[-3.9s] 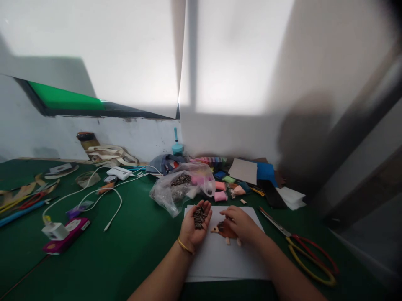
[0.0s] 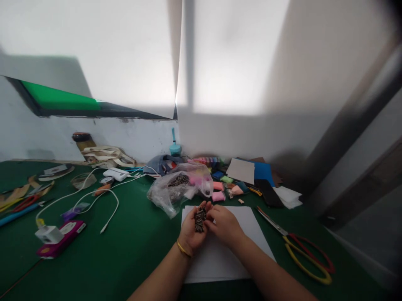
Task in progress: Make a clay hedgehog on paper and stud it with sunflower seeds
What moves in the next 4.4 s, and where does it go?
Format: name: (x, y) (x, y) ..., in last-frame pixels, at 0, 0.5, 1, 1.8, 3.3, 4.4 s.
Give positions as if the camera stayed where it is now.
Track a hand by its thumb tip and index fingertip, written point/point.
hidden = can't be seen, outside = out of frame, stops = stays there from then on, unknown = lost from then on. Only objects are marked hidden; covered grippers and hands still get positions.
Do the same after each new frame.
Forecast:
right hand: (208, 221)/(208, 222) (234, 215)/(230, 215) (230, 218)/(227, 220) (229, 219)/(225, 219) (237, 213)/(233, 211) (225, 223)/(222, 225)

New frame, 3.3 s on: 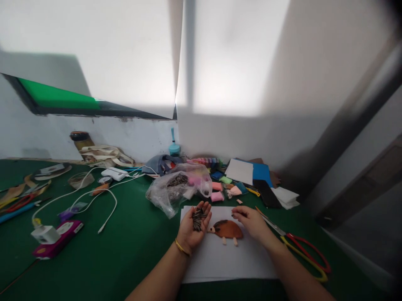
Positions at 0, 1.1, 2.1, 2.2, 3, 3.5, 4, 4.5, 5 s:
right hand: (235, 214)/(232, 211) (224, 223)/(220, 225) (224, 223)/(219, 226) (223, 223)/(219, 225) (227, 219)/(222, 218) (223, 220)/(220, 223) (228, 219)/(224, 220) (225, 219)/(222, 222) (224, 218)/(220, 215)

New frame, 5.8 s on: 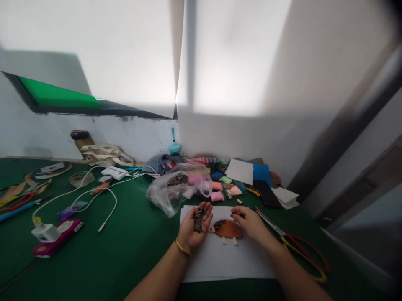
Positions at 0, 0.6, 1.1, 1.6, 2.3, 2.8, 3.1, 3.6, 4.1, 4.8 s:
right hand: (234, 214)/(231, 212) (231, 218)/(227, 216) stops

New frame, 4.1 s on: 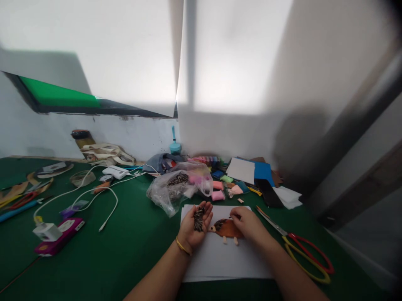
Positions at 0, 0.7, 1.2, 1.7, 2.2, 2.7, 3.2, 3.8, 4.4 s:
right hand: (233, 215)/(229, 217) (232, 217)/(228, 218) (232, 218)/(228, 218) (230, 219)/(227, 221) (230, 218)/(226, 218) (230, 219)/(226, 217) (207, 223)/(204, 224) (236, 215)/(232, 212) (234, 221)/(228, 221)

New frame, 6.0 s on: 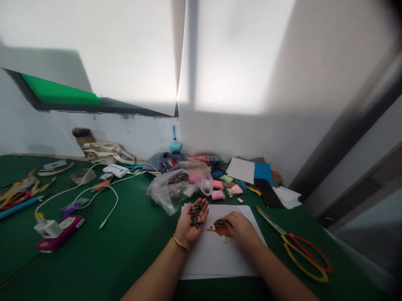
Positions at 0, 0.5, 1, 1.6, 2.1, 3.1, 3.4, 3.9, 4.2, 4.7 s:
handful of sunflower seeds: (195, 216) (195, 215) (197, 215) (199, 221) (196, 217) (190, 211) (189, 193) (177, 187) (178, 201) (193, 212)
clear plastic bag of seeds: (178, 184) (178, 184) (178, 184) (178, 184) (178, 184) (178, 184) (178, 184) (169, 182) (168, 186) (167, 187)
single sunflower seed: hidden hidden hidden hidden hidden (243, 208) (240, 208) (234, 213) (227, 221) (227, 222)
left hand: (193, 203)/(199, 200) (193, 203)/(199, 201) (194, 203)/(200, 201) (200, 206)/(206, 203) (194, 205)/(199, 201) (193, 202)/(193, 202) (193, 186)/(192, 186) (179, 177)/(180, 176) (181, 194)/(180, 191) (196, 203)/(196, 202)
right hand: (227, 221)/(223, 225) (229, 221)/(227, 225) (228, 221)/(226, 225) (203, 218)/(200, 219) (207, 225)/(203, 227) (245, 205)/(243, 206) (242, 205)/(240, 206) (237, 210)/(234, 209) (232, 224)/(227, 222) (231, 226)/(225, 224)

